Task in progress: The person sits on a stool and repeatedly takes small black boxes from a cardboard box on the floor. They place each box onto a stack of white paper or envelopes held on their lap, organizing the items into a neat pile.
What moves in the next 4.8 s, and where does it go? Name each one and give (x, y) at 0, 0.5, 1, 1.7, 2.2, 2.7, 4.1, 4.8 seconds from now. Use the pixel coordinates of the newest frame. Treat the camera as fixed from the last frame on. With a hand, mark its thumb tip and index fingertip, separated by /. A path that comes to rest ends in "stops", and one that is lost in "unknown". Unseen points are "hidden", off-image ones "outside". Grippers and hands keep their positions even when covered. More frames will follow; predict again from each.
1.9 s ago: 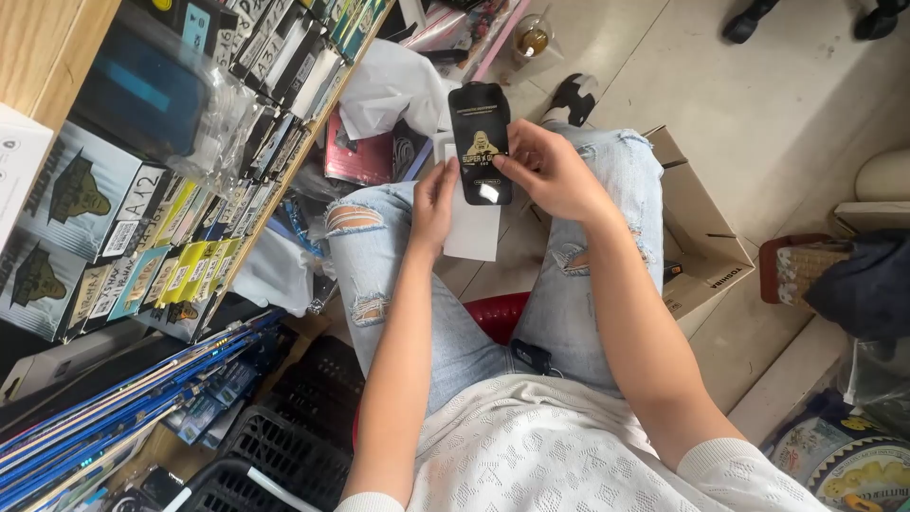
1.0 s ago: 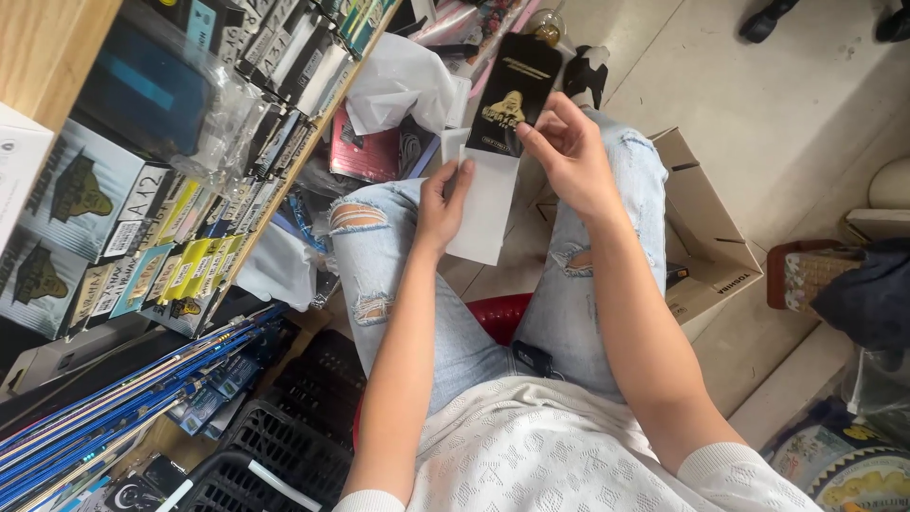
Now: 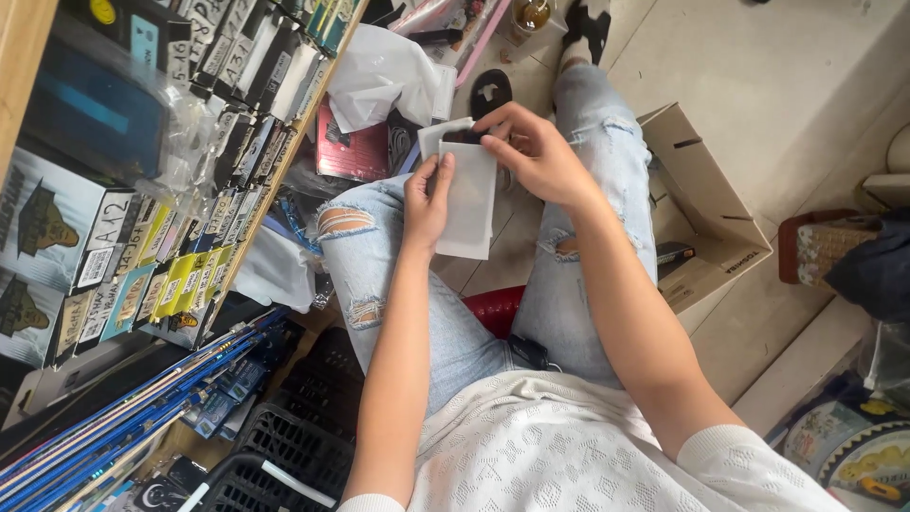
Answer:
white translucent sleeve: (466, 196) (529, 136) (707, 199) (685, 223) (690, 219) (690, 215) (672, 211) (672, 211)
stack of white sleeves: (449, 192) (454, 183) (468, 183) (476, 185) (478, 185) (481, 185) (449, 173) (459, 225)
left hand: (452, 151)/(461, 173) (433, 154)/(456, 151) (451, 156)/(473, 154) (467, 160)/(482, 157) (471, 160)/(486, 157) (473, 160)/(489, 157) (445, 155)/(436, 131) (450, 153)/(462, 150)
right hand: (484, 137)/(476, 127) (563, 100)/(562, 89) (731, 193)/(736, 196) (709, 228)/(712, 224) (707, 227)/(710, 223) (705, 229)/(716, 221) (466, 115)/(465, 91) (473, 100)/(470, 104)

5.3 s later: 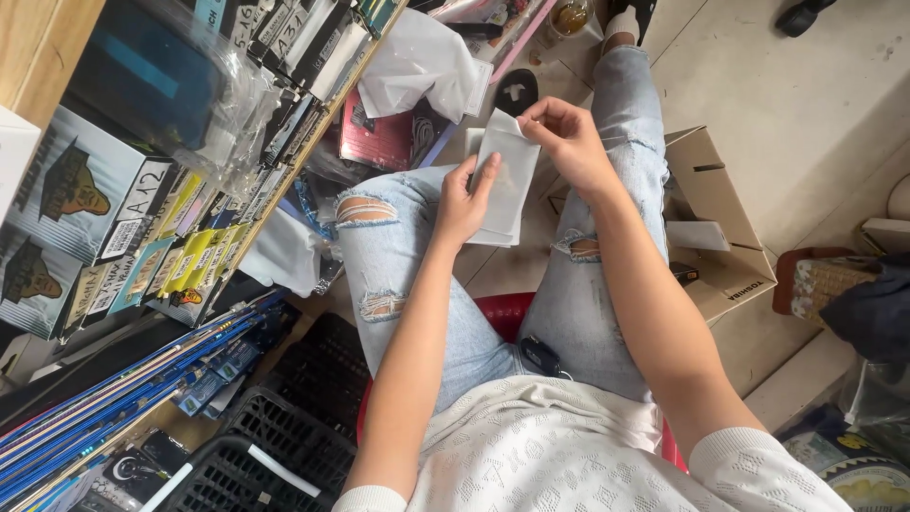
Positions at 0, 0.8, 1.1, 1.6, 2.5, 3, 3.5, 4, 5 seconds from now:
black screen protector with gold logo: hidden (589, 66) (549, 93) (523, 110) (527, 111) (519, 101) (525, 110) (528, 111) (516, 110)
left hand: (497, 159)/(491, 185) (493, 161)/(503, 157) (494, 161)/(499, 180) (493, 160)/(503, 169) (496, 162)/(504, 172) (488, 157)/(498, 161) (493, 160)/(500, 171) (501, 153)/(507, 173) (488, 158)/(499, 163)
right hand: (519, 120)/(523, 131) (622, 64)/(610, 73) (578, 81)/(569, 89) (545, 99)/(560, 48) (551, 91)/(568, 38) (501, 157)/(477, 133) (516, 127)/(511, 73) (526, 117)/(529, 67) (538, 103)/(552, 47)

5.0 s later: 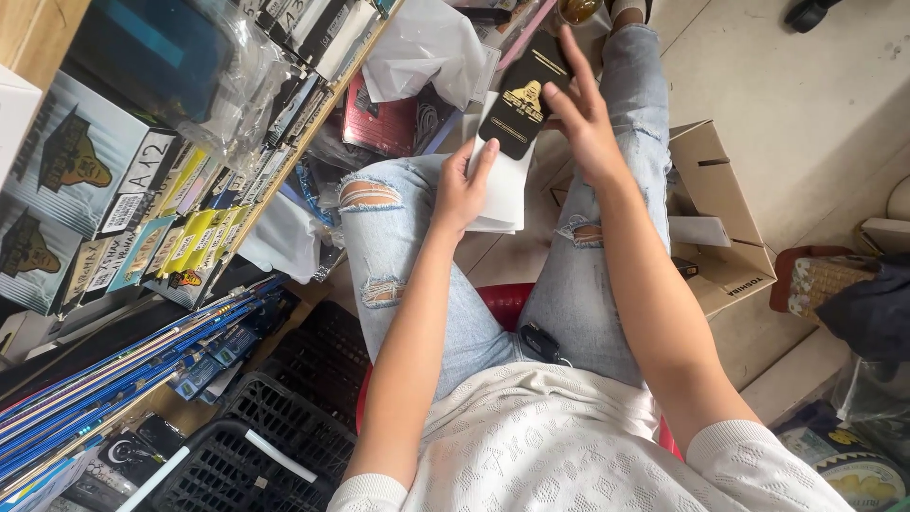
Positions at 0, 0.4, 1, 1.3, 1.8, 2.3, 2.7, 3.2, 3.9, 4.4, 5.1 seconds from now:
black screen protector with gold logo: (525, 95) (499, 79) (505, 81) (531, 95) (519, 92) (534, 103) (532, 99) (524, 94) (509, 89) (499, 78) (517, 88)
left hand: (495, 144)/(505, 149) (479, 133)/(492, 151) (477, 136)/(487, 134) (496, 146)/(508, 143) (487, 141)/(497, 157) (506, 143)/(511, 163) (502, 137)/(507, 162) (490, 142)/(499, 156) (479, 138)/(489, 136) (476, 134)/(488, 142) (484, 141)/(494, 148)
right hand: (548, 88)/(564, 30) (498, 155)/(481, 128) (530, 108)/(513, 92) (556, 86)/(571, 30) (500, 174)/(481, 135) (523, 124)/(526, 67) (515, 134)/(502, 102) (510, 159)/(491, 110) (516, 137)/(504, 90) (506, 146)/(491, 136) (506, 157)/(487, 109)

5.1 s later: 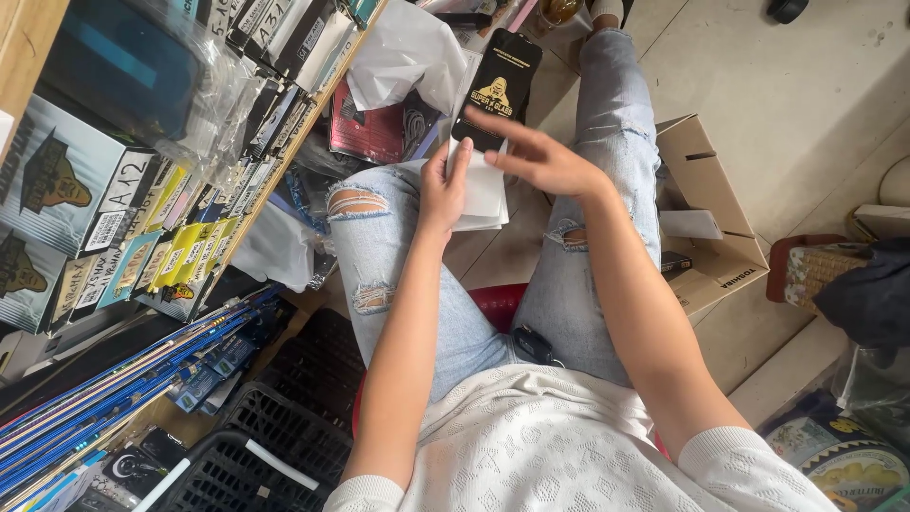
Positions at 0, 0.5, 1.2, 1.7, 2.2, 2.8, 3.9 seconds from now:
black screen protector with gold logo: (496, 91) (517, 104) (520, 102) (493, 91) (501, 101) (480, 87) (506, 99)
left hand: (467, 144)/(478, 151) (485, 152)/(495, 154) (484, 149)/(494, 147) (464, 143)/(476, 135) (471, 148)/(484, 149) (457, 144)/(468, 145) (475, 148)/(484, 158)
right hand: (487, 159)/(466, 113) (527, 89)/(545, 29) (516, 100)/(514, 57) (486, 161)/(459, 136) (520, 97)/(527, 46) (480, 158)/(463, 147) (495, 138)/(474, 116)

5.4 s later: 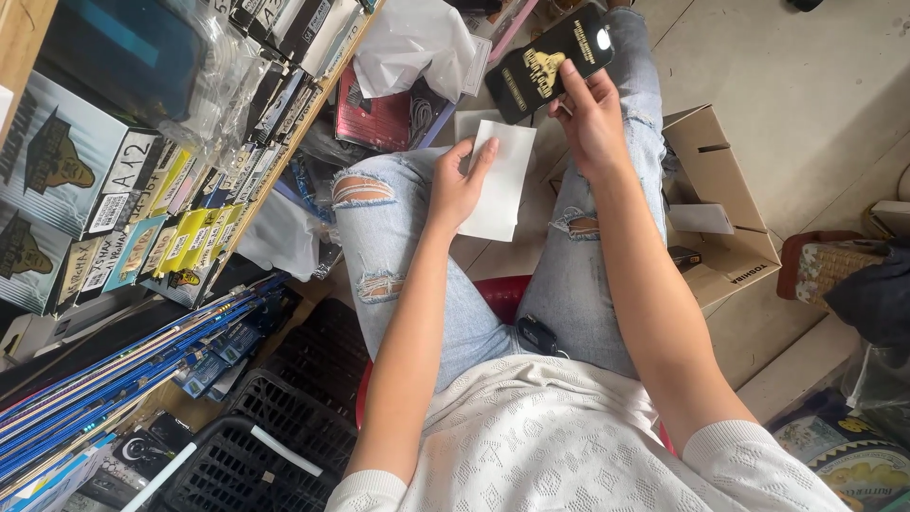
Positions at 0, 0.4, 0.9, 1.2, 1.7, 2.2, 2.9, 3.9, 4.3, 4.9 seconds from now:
stack of white sleeves: (471, 128) (469, 127) (464, 128) (464, 129) (465, 146) (488, 166) (499, 172) (497, 171) (490, 169) (479, 172)
black screen protector with gold logo: (550, 64) (538, 79) (518, 99) (499, 110) hidden hidden hidden hidden hidden hidden
white translucent sleeve: (495, 181) (496, 181) (493, 182) (494, 180) (499, 169) (666, 99) (684, 238) (700, 223) stops
left hand: (495, 143)/(498, 159) (490, 142)/(495, 158) (488, 141)/(489, 162) (487, 139)/(495, 153) (485, 134)/(493, 142) (481, 132)/(499, 136) (494, 141)/(511, 142) (494, 138)/(510, 142) (485, 141)/(502, 139) (492, 147)/(492, 129)
right hand: (564, 66)/(563, 71) (549, 76)/(541, 81) (533, 90)/(543, 51) (518, 107)/(505, 94) (517, 123)/(510, 114) (765, 93)/(785, 92) (706, 245)/(711, 242) (712, 240)/(731, 235) (740, 161)/(747, 153) (510, 109)/(514, 99)

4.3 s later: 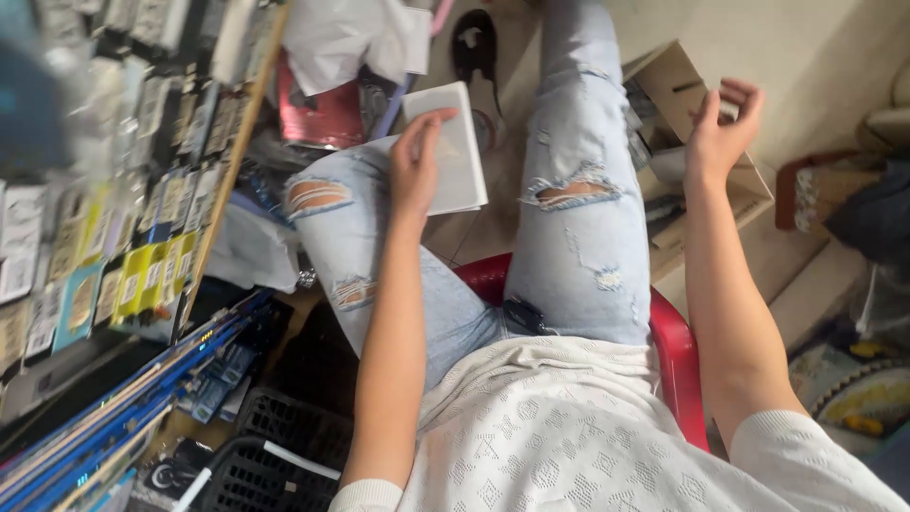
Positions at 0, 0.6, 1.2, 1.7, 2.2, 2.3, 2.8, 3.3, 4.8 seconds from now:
stack of white sleeves: (446, 149) (434, 155) (451, 194) (454, 196) (453, 202) (453, 202) (450, 203) (451, 218) (481, 307)
black screen protector with gold logo: hidden hidden hidden (485, 54) (485, 45) (477, 43) (499, 32) (493, 72) (497, 235)
white translucent sleeve: hidden (445, 141) (453, 119) (462, 121) (458, 127) (454, 125) (448, 135) (446, 152) (479, 284)
left hand: (434, 121)/(454, 116) (443, 126)/(439, 106) (442, 121)/(450, 116) (452, 128)/(461, 122) (447, 126)/(454, 132) (443, 125)/(450, 128) (430, 125)/(444, 125) (424, 142)/(441, 145) (467, 259)/(475, 255)
right hand: (716, 96)/(721, 86) (454, 82)/(458, 69) (482, 50)/(479, 75) (497, 38)/(500, 56) (494, 43)/(520, 71) (476, 62)/(473, 65) (511, 31)/(520, 52) (503, 70)/(515, 84) (489, 256)/(481, 203)

